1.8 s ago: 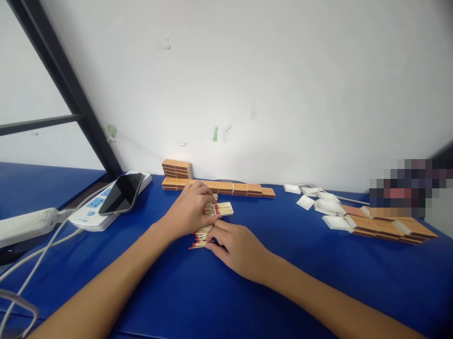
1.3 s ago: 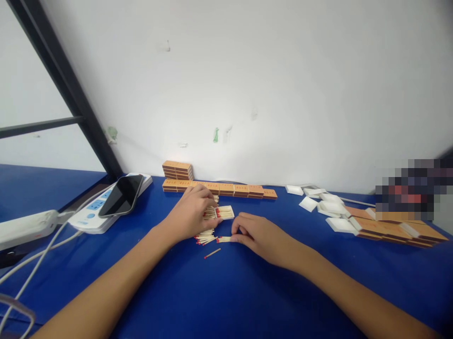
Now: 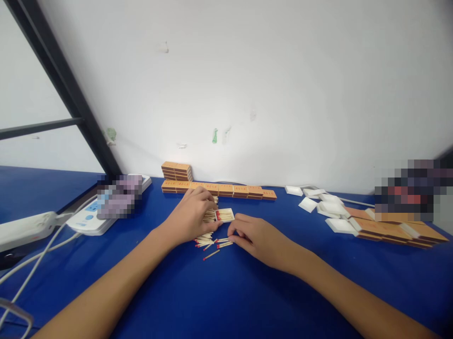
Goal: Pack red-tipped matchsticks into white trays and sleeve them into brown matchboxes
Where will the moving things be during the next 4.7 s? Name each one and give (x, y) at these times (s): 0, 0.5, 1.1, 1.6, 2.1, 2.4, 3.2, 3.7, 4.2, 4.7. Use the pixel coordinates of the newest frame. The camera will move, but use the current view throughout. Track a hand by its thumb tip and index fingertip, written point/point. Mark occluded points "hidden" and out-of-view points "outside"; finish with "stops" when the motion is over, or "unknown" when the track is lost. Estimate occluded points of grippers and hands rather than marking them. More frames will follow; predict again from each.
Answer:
white matchbox tray: (225, 216) (225, 216) (229, 219) (227, 216) (227, 216) (231, 223) (229, 216) (227, 215) (228, 218) (230, 221)
small bunch of red-tipped matchsticks: (224, 240) (227, 236) (230, 218) hidden hidden hidden hidden hidden hidden hidden
small bunch of red-tipped matchsticks: hidden (226, 245) (226, 245) (226, 243) (226, 247) (231, 217) hidden hidden hidden hidden
red-tipped matchstick: (212, 254) (212, 254) (212, 254) (212, 254) (212, 254) (212, 254) (212, 255) (212, 250) (231, 219) (230, 221)
left hand: (222, 223)/(218, 213) (222, 223)/(218, 214) (227, 228)/(224, 216) (224, 224)/(220, 212) (224, 225)/(220, 214) (227, 230)/(224, 218) (224, 224)/(221, 214) (223, 224)/(220, 214) (225, 226)/(222, 215) (228, 230)/(225, 218)
right hand: (235, 235)/(234, 241) (237, 233)/(238, 239) (238, 219)/(238, 224) (237, 236)/(239, 242) (235, 243)/(239, 248) (243, 215)/(244, 220) (222, 249)/(225, 254) (223, 244)/(224, 249) (241, 216)/(243, 222) (239, 221)/(242, 226)

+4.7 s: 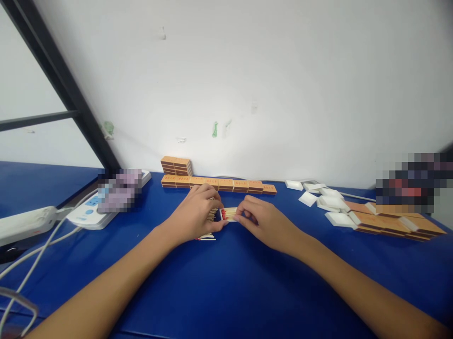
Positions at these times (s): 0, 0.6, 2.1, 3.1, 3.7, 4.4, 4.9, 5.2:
white matchbox tray: (229, 215) (231, 218) (226, 208) (228, 213) (226, 206) (226, 208) stops
small bunch of red-tipped matchsticks: hidden hidden (207, 243) (227, 211) hidden hidden hidden hidden
left hand: (227, 224)/(225, 212) (228, 227)/(226, 215) (222, 216)/(219, 206) (225, 220)/(223, 208) (221, 214)/(218, 205) (222, 215)/(219, 204) stops
right hand: (239, 215)/(241, 219) (239, 217)/(241, 218) (216, 241)/(218, 241) (237, 212)/(237, 217) (213, 238)/(216, 244) (213, 240)/(213, 243) (233, 213)/(227, 208) (234, 215)/(228, 212)

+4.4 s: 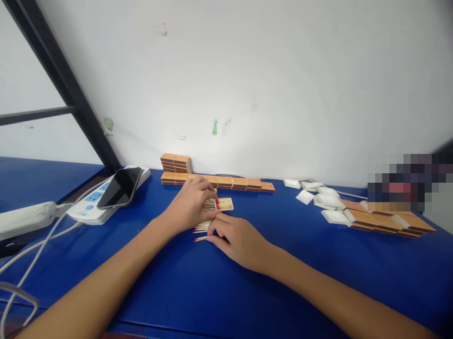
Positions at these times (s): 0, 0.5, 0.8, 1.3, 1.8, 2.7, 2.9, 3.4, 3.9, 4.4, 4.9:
white matchbox tray: (224, 204) (225, 204) (226, 207) (228, 215) (229, 213) (237, 207) (243, 190) (241, 191) (239, 195) stops
brown matchbox sleeve: (183, 158) (183, 158) (183, 158) (183, 158) (183, 158) (187, 155) (209, 177) (221, 191) (221, 193) (221, 196) (225, 196)
left hand: (221, 212)/(218, 201) (220, 212)/(218, 201) (222, 214)/(220, 203) (226, 223)/(224, 211) (221, 201)/(220, 183) (188, 162)/(188, 155) (212, 183)/(211, 173) (225, 202)/(221, 185) (224, 205)/(223, 188) (225, 207)/(223, 190) (227, 208)/(225, 189)
right hand: (211, 236)/(212, 239) (232, 209)/(226, 204) (232, 212)/(227, 209) (233, 211)/(235, 217) (236, 217)/(235, 211) (242, 214)/(245, 205) (248, 199)/(252, 191) (246, 200)/(250, 191) (243, 204)/(247, 194) (244, 208)/(244, 196) (239, 206)/(241, 194)

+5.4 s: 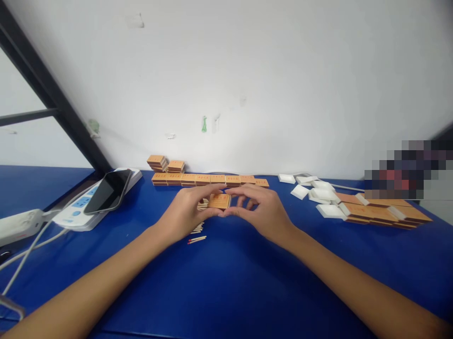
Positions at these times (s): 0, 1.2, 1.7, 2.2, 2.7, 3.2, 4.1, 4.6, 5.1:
brown matchbox sleeve: (219, 202) (263, 177) stops
white matchbox tray: (287, 178) hidden (285, 178) (251, 177) (221, 199) (212, 190) (222, 202) (212, 190) (213, 191)
small bunch of red-tipped matchsticks: (197, 239) (197, 239) (197, 239) (197, 239) (197, 239) (195, 241) (222, 201) hidden hidden
left hand: (224, 213)/(226, 184) (191, 183)/(192, 173) (197, 188)/(198, 179) (214, 199)/(213, 178) (218, 211)/(218, 195) (205, 196)/(208, 184) (215, 210)/(220, 196) (205, 195)/(209, 186) (205, 196)/(209, 186)
right hand: (222, 212)/(223, 194) (268, 181)/(267, 171) (286, 176)/(289, 178) (257, 179)/(254, 183) (227, 204)/(225, 207) (202, 243)/(204, 241) (229, 200)/(227, 203) (199, 236)/(196, 237) (199, 235)/(200, 238)

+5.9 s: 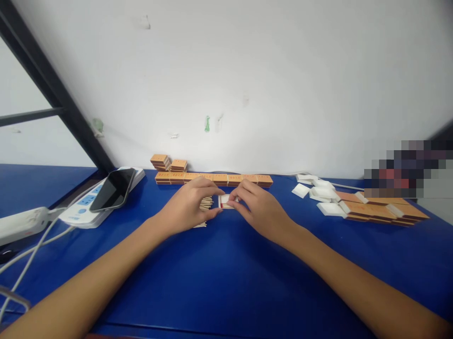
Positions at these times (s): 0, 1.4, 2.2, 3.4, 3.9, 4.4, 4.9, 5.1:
white matchbox tray: (226, 202) (217, 191) (217, 192) (224, 201) (222, 199) stops
small bunch of red-tipped matchsticks: hidden hidden hidden hidden hidden (198, 233) (212, 228) (225, 200)
left hand: (221, 209)/(227, 196) (210, 198)/(213, 186) (209, 197)/(212, 187) (217, 208)/(222, 196) (217, 206)/(220, 193) (213, 201)/(217, 191) (210, 202)/(214, 191) (213, 205)/(217, 193)
right hand: (231, 200)/(231, 203) (205, 231)/(207, 234) (209, 221)/(208, 221) (236, 193)/(235, 197) (225, 208)/(222, 209) (205, 231)/(205, 234) (222, 222)/(223, 227) (236, 199)/(236, 203)

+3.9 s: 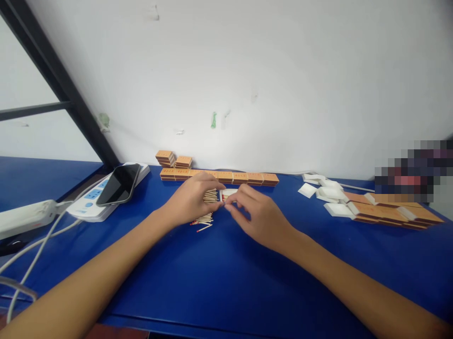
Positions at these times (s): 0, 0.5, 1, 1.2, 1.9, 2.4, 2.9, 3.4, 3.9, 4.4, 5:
small bunch of red-tipped matchsticks: hidden (203, 229) (218, 225) (231, 197) hidden hidden hidden hidden hidden hidden hidden
small bunch of red-tipped matchsticks: hidden hidden hidden hidden hidden hidden (195, 233) (205, 236) (231, 197) hidden hidden
left hand: (223, 203)/(226, 190) (219, 198)/(223, 188) (216, 199)/(220, 188) (218, 202)/(222, 190) (221, 199)/(223, 188) (219, 197)/(221, 185) (219, 196)/(222, 184) (217, 196)/(219, 184) (223, 204)/(228, 192) (219, 196)/(221, 186) (221, 197)/(223, 186)
right hand: (231, 205)/(228, 206) (210, 228)/(210, 231) (227, 219)/(228, 224) (242, 196)/(242, 201) (221, 219)/(220, 218) (213, 226)/(213, 227) (204, 231)/(206, 232) (212, 231)/(216, 234) (240, 192)/(240, 195) (212, 226)/(211, 223) (200, 232)/(202, 233)

